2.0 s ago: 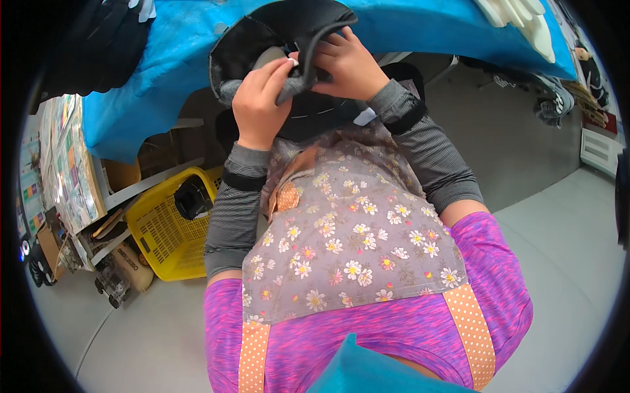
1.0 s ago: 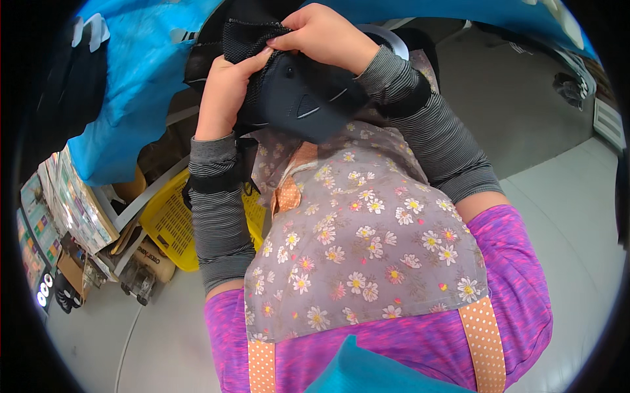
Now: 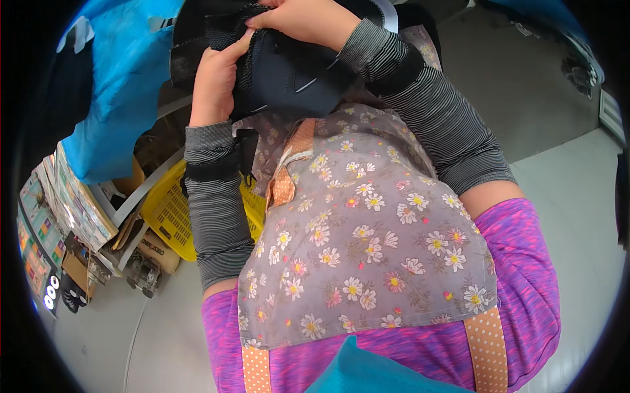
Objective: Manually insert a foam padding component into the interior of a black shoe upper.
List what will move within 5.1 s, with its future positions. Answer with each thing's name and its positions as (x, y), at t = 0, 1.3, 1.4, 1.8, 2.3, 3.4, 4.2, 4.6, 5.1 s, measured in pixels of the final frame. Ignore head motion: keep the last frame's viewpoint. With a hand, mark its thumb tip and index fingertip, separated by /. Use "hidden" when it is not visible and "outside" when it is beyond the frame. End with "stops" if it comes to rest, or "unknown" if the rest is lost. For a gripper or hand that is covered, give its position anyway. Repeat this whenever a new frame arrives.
left hand: (250, 31)/(259, 24) (248, 28)/(248, 41) (250, 27)/(251, 34) (263, 29)/(255, 26) (257, 30)/(261, 20) (232, 62)/(248, 32) (253, 60)/(264, 31) (241, 63)/(254, 31) (253, 54)/(255, 29)
right hand: (251, 21)/(257, 19) (260, 11)/(268, 20) (260, 11)/(270, 19) (260, 16)/(266, 25) (262, 14)/(268, 22) (255, 24)/(266, 29) (257, 24)/(271, 27) (249, 29)/(255, 24) (252, 24)/(259, 20)

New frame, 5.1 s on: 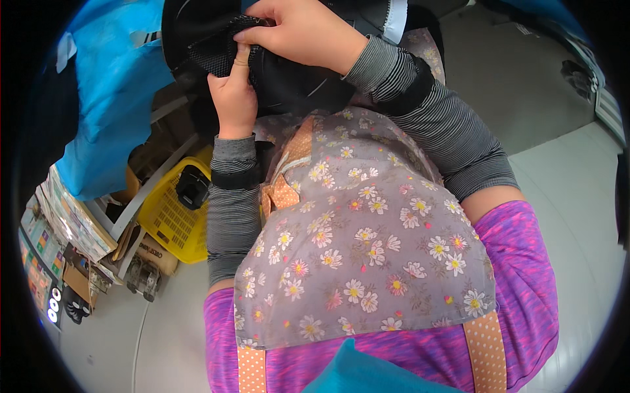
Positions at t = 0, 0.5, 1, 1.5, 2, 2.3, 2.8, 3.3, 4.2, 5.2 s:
black shoe upper: (271, 59) (269, 62) (259, 63) (262, 56) (252, 57) (254, 50) (251, 93) (267, 87) (267, 87) (274, 70)
left hand: (244, 59)/(246, 33) (242, 58)/(249, 24) (245, 40)/(248, 25) (243, 31)/(251, 41) (226, 32)/(246, 28) (216, 35)/(243, 28) (215, 62)/(224, 61) (244, 93)/(249, 83) (239, 85)/(239, 74) (248, 17)/(233, 24)
right hand: (243, 32)/(250, 26) (243, 29)/(248, 25) (241, 20)/(253, 27) (239, 15)/(238, 13) outside (337, 57)/(333, 46) (292, 77)/(281, 63) (307, 76)/(297, 57) (338, 72)/(311, 64) (334, 65)/(305, 57)

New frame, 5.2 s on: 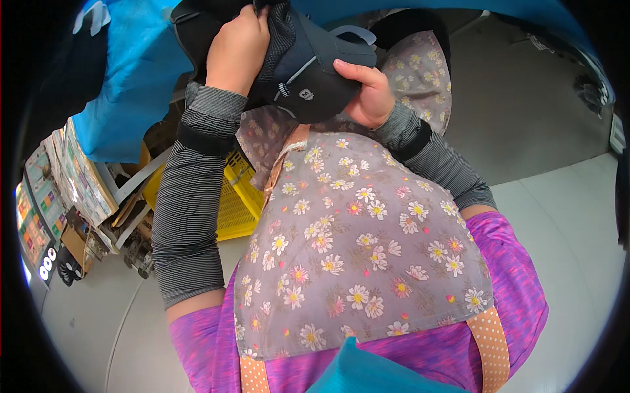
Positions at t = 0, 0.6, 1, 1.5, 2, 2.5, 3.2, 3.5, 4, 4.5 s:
left hand: (266, 9)/(253, 15) (255, 14)/(245, 22) (259, 22)/(262, 17) (254, 20)/(250, 27) (268, 24)/(274, 19) (252, 22)/(254, 19) (247, 17)/(243, 18) (250, 27)/(255, 23) (251, 27)/(257, 21) (268, 30)/(276, 22)
right hand: (340, 57)/(316, 48) (327, 66)/(307, 51) (323, 82)/(302, 61) (323, 74)/(303, 59) (318, 83)/(299, 67) (315, 81)/(296, 64) (317, 80)/(300, 64) (315, 85)/(298, 68) (318, 77)/(299, 63) (315, 77)/(295, 62)

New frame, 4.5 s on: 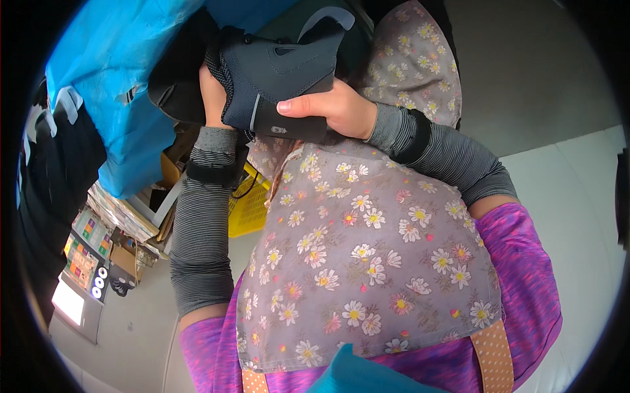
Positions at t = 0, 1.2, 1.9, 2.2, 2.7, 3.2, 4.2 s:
black shoe upper: (251, 79) (249, 75) (246, 78) (253, 89) (249, 86) (251, 89) (269, 97)
left hand: (235, 50)/(242, 37) (229, 49)/(232, 39) (189, 50)/(195, 50) (197, 95)/(209, 104) (192, 86)/(195, 85) (183, 60)/(169, 61) (215, 53)/(210, 61)
right hand: (284, 105)/(264, 87) (307, 104)/(279, 80) (291, 80)/(277, 64) (299, 69)/(281, 59) (298, 57)/(278, 51) (304, 59)/(281, 61) (298, 120)/(282, 96)

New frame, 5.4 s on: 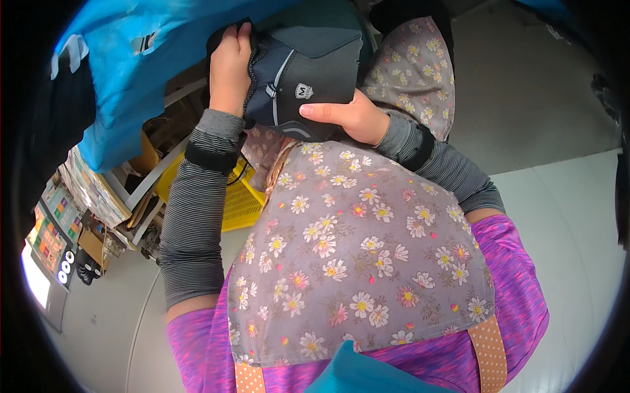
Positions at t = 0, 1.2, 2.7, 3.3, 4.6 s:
left hand: (237, 45)/(248, 18) (219, 21)/(220, 33) (242, 25)/(241, 29) (227, 28)/(227, 31) (221, 30)/(231, 37)
right hand: (303, 111)/(288, 89) (301, 111)/(285, 87) (302, 114)/(286, 82) (302, 100)/(286, 78) (320, 106)/(300, 80)

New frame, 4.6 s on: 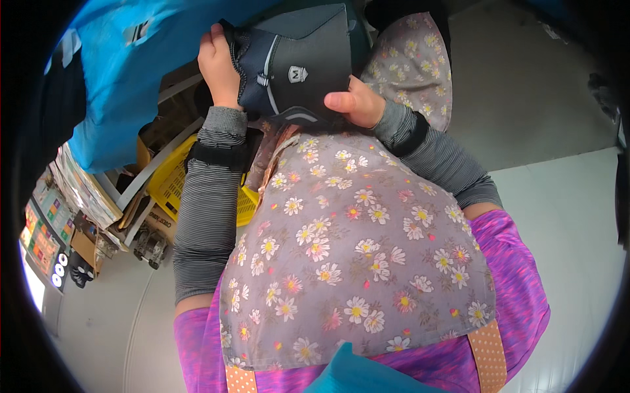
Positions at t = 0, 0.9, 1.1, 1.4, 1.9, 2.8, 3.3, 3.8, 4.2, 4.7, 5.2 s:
black shoe upper: (283, 67) (269, 69) (265, 70) (259, 74) (270, 80) (262, 83) (275, 61) (285, 59) (281, 57) (285, 63) (276, 67)
left hand: (216, 24)/(226, 32) (202, 81)/(218, 79) (225, 95)/(241, 94) (220, 107)/(218, 108) (236, 116)/(239, 112) (235, 125)/(231, 110) (227, 41)/(222, 34) (239, 43)/(243, 20) (228, 32)/(224, 32) (241, 47)/(242, 23) (233, 26)/(224, 52)
right hand: (317, 100)/(296, 75) (333, 49)/(312, 42) (335, 71)/(318, 56) (329, 83)/(320, 65) (330, 70)/(309, 56) (327, 79)/(310, 59) (334, 49)/(308, 39) (330, 47)/(304, 44) (335, 32)/(305, 33) (328, 35)/(299, 38) (342, 36)/(301, 39)

